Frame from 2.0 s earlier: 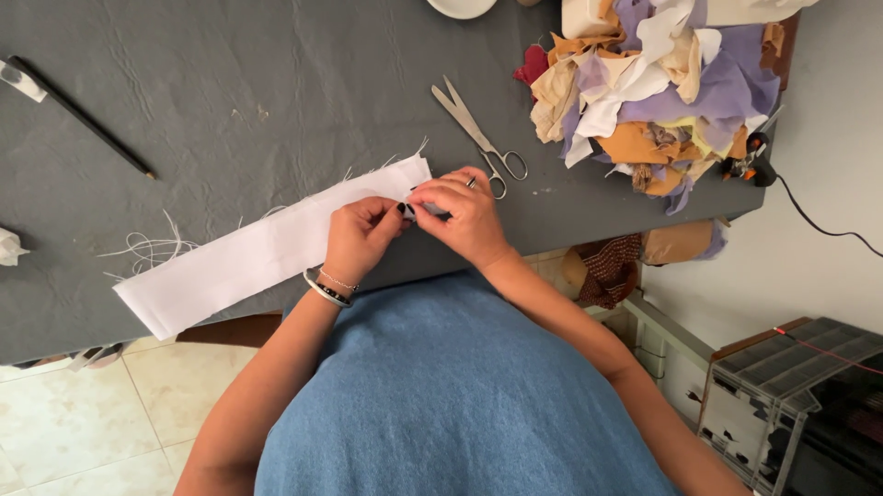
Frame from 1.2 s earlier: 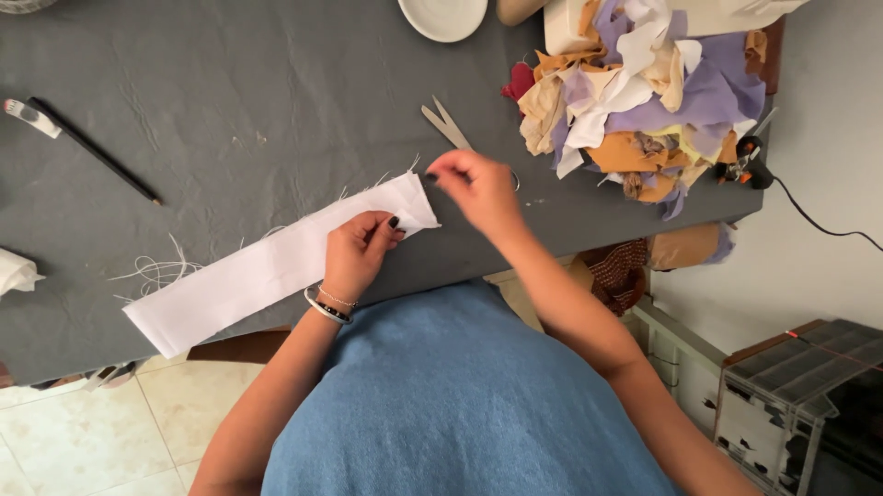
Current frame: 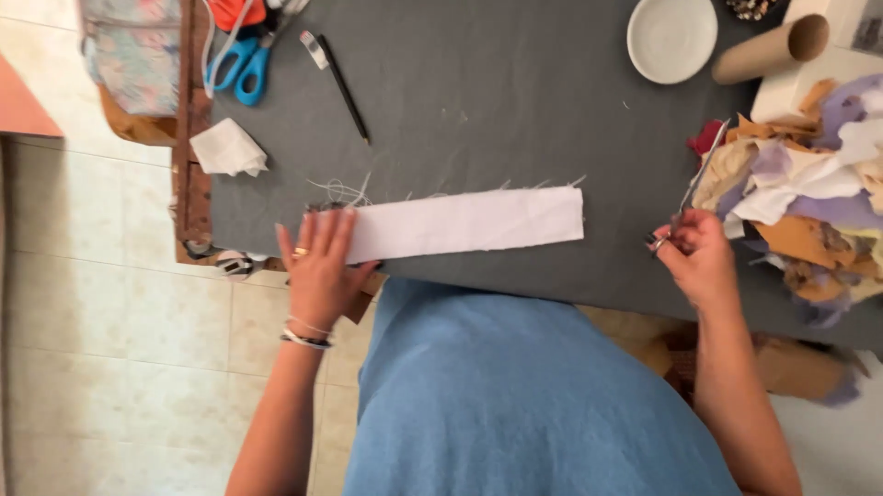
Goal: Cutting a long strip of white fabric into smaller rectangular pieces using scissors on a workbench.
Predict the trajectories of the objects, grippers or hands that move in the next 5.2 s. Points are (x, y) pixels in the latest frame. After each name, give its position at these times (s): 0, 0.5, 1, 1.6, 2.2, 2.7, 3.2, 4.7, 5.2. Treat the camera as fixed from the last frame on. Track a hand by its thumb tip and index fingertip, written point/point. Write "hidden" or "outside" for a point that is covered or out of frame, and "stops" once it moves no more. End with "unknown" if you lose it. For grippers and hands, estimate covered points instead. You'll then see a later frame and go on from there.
long white fabric strip: (448, 225) (448, 225) (448, 225) (450, 214) (451, 212) (448, 213) (456, 214) (432, 237) (461, 248)
silver metal scissors: (688, 197) (605, 197) (633, 187) stops
left hand: (371, 263)/(353, 212) (353, 246)/(327, 204) (537, 251)/(546, 221) (520, 228)/(532, 223) (527, 210)/(539, 186) (528, 208)/(529, 203) (486, 256)/(485, 245) (575, 265)/(595, 238) (596, 260)/(596, 235)
right hand: (655, 242)/(677, 215) (581, 238)/(603, 223) (563, 220)/(573, 204) (579, 214)/(569, 210) (558, 215)/(564, 205) (548, 222)/(562, 200) (576, 261)/(574, 255) (612, 262)/(625, 250) (639, 230)/(653, 203)

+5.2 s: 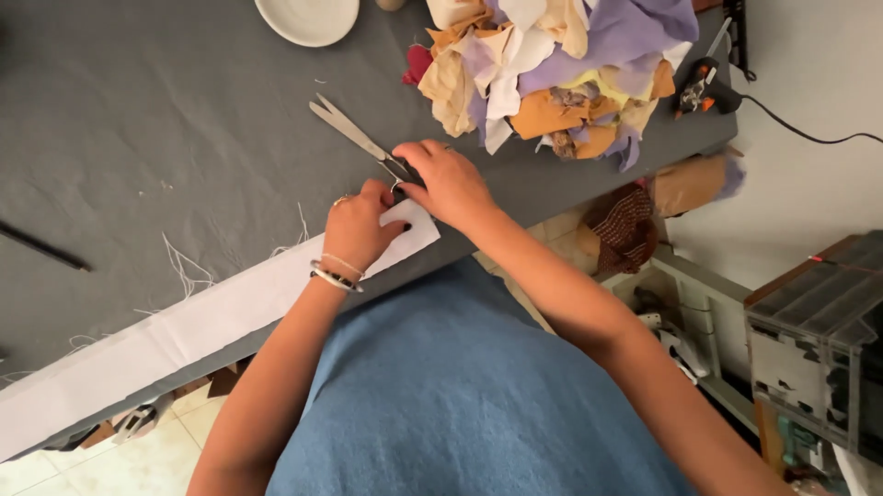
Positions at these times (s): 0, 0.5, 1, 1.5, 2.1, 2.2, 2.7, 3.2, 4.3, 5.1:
long white fabric strip: (200, 328) (212, 321) (225, 302) (220, 304) (220, 305) (221, 306) (218, 307) (217, 307) (214, 305) (204, 309)
silver metal scissors: (373, 147) (438, 166) (452, 250) (443, 246) (445, 248) (446, 249) (444, 246) (442, 236) (437, 225) (470, 201)
left hand: (403, 228)/(387, 206) (406, 218)/(404, 210) (403, 198)/(401, 191) (406, 203)/(405, 199) (406, 199)/(408, 190) (408, 199)/(408, 190) (406, 202)/(407, 196) (408, 206)/(406, 205) (404, 203)/(406, 199) (372, 268)/(382, 248)
right hand: (406, 184)/(398, 154) (468, 211)/(464, 181) (454, 298)/(455, 276) (441, 290)/(452, 274) (440, 290)/(458, 280) (441, 291)/(459, 282) (439, 292)/(453, 279) (436, 279)/(454, 268) (433, 267)/(449, 260) (449, 243)/(457, 229)

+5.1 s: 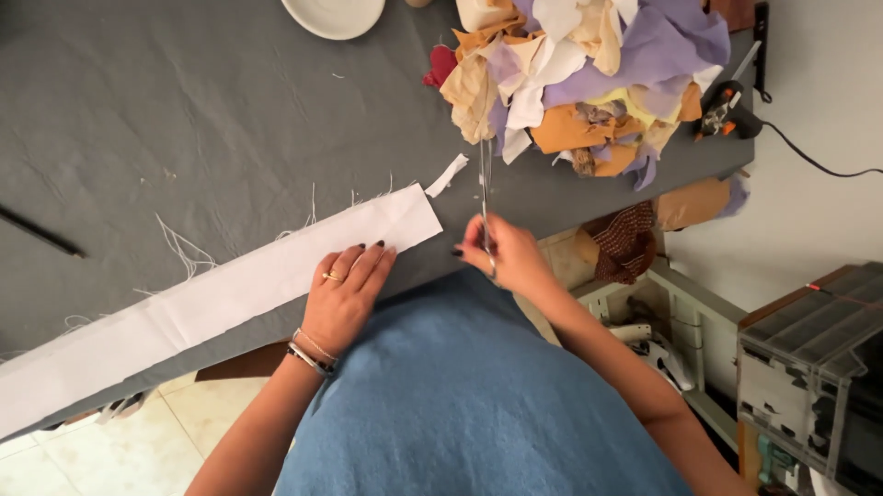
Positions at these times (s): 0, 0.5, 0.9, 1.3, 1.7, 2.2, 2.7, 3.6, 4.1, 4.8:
long white fabric strip: (207, 306) (207, 306) (199, 310) (198, 309) (205, 307) (203, 308) (186, 314) (140, 338) (149, 330) (153, 331)
silver metal scissors: (486, 214) (472, 297) (427, 303) (408, 287) (418, 282) (532, 192) (530, 183) stops
left hand: (380, 275)/(392, 255) (375, 267)/(379, 255) (377, 263)/(377, 258) (376, 265)/(377, 257) (365, 240)/(350, 205) (383, 221)/(380, 212) (354, 234)/(353, 206) (314, 253)/(305, 241) (329, 250)/(310, 237) (347, 251)/(341, 234)
right hand: (460, 254)/(470, 241) (478, 346)/(487, 330) (423, 350)/(435, 339) (397, 332)/(414, 323) (406, 329)/(421, 320) (529, 240)/(553, 200) (417, 233)/(424, 216) (348, 256)/(337, 246) (359, 248)/(348, 233) (359, 237)/(373, 209)

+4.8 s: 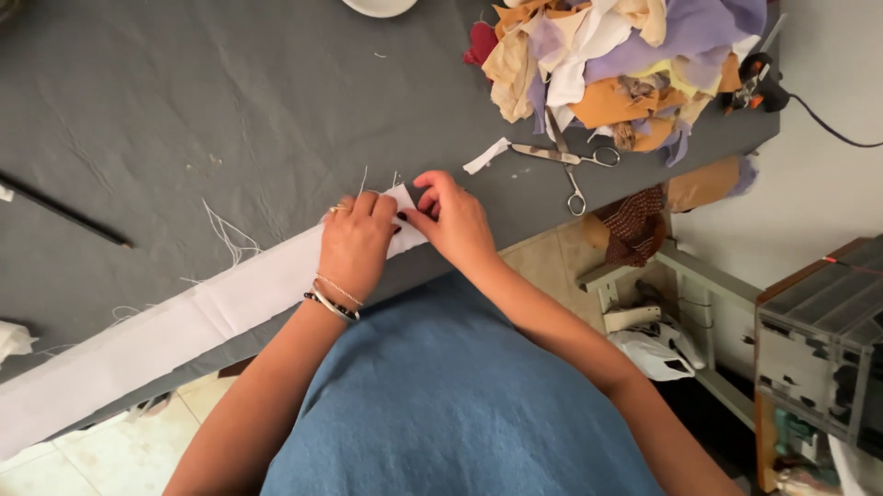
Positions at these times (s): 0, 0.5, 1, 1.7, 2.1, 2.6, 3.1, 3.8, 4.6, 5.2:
long white fabric strip: (211, 313) (200, 320) (202, 315) (127, 363) (103, 383) (103, 379) (116, 369) (123, 362) (169, 342) (211, 308)
silver metal scissors: (567, 158) (567, 158) (567, 158) (580, 184) (481, 267) (422, 288) (435, 271) (438, 278) (459, 195) (475, 120)
small white fabric rectangles: hidden hidden hidden hidden hidden hidden hidden hidden (392, 250) (401, 199)
left hand: (390, 232)/(386, 214) (400, 232)/(395, 205) (402, 230)/(394, 218) (324, 228)/(321, 216) (295, 233)/(295, 230) (325, 250)/(325, 246) (339, 256)/(335, 256) (342, 259)/(330, 261) (385, 254)/(377, 252) (405, 201)/(394, 178)
right hand: (405, 215)/(419, 187) (413, 224)/(416, 206) (593, 203)/(605, 180) (593, 232)/(601, 205) (523, 355)/(476, 315) (478, 344)/(445, 325) (469, 329)/(471, 310) (476, 336)/(456, 315) (454, 257)/(464, 243) (417, 209)/(419, 182)

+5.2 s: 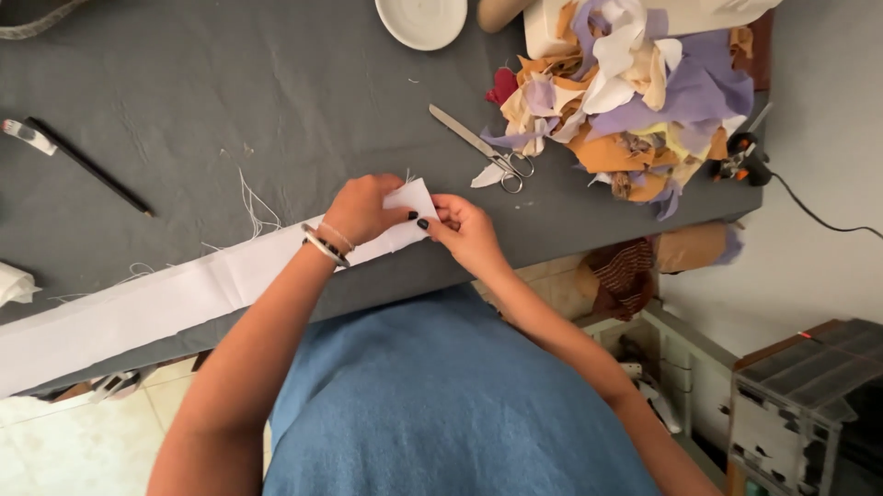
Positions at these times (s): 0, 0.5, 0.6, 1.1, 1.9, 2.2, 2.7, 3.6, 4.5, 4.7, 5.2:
long white fabric strip: (214, 287) (203, 286) (202, 283) (185, 292) (177, 296) (179, 294) (186, 292) (153, 304) (53, 347) stops
silver metal scissors: (486, 149) (486, 149) (486, 149) (486, 149) (486, 149) (486, 149) (486, 149) (486, 149) (487, 166) (441, 266) (382, 297)
small white fabric rectangles: (408, 212) (399, 209) (404, 208) (385, 219) hidden hidden hidden hidden hidden hidden hidden
left hand: (412, 215)/(404, 192) (379, 250)/(392, 233) (379, 249)/(392, 232) (361, 228)/(371, 223) (342, 236)/(331, 221) (336, 239)/(313, 217) (359, 249)/(359, 228) (361, 251)/(355, 240) (245, 260)/(240, 242) (262, 258)/(259, 240) (285, 271)/(285, 252)
right hand: (423, 223)/(427, 199) (423, 219)/(426, 198) (424, 217)/(427, 196) (400, 234)/(396, 212) (379, 231)/(371, 216) (381, 230)/(371, 215) (373, 223)/(384, 198) (367, 236)/(365, 221) (507, 199)/(512, 178) (450, 293)/(442, 282) (443, 354)/(420, 332)

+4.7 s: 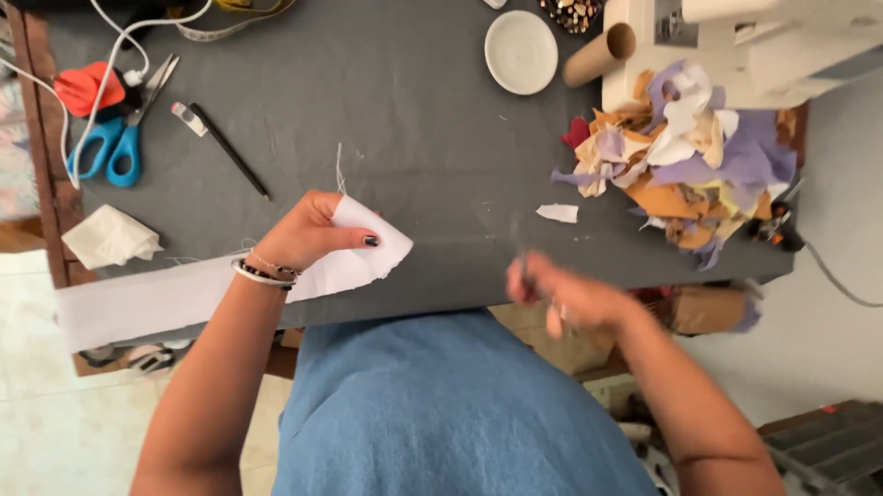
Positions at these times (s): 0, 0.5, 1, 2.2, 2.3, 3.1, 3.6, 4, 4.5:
long white fabric strip: (207, 291) (211, 288) (202, 294) (211, 294) (215, 291) (250, 281) (285, 264) stops
silver metal scissors: (526, 273) (481, 290) (473, 289) (461, 273) (462, 277) (527, 230) (532, 202) (517, 193) (516, 193)
small white fabric rectangles: hidden hidden hidden hidden hidden (451, 258) (466, 229) (464, 222) (461, 223)
left hand: (379, 243)/(378, 228) (406, 254)/(407, 238) (414, 257)/(411, 246) (433, 270)/(426, 265) (434, 273)/(428, 268) (442, 259)/(445, 251) (466, 236)/(465, 218) (447, 205)/(449, 176) (447, 227)/(435, 221)
right hand: (532, 298)/(518, 291) (535, 344)/(500, 330) (518, 339)/(492, 328) (490, 331)/(476, 318) (491, 333)/(471, 321) (503, 294)/(504, 259) (481, 245)/(503, 221) (472, 228)/(492, 216) (470, 228)/(491, 218)

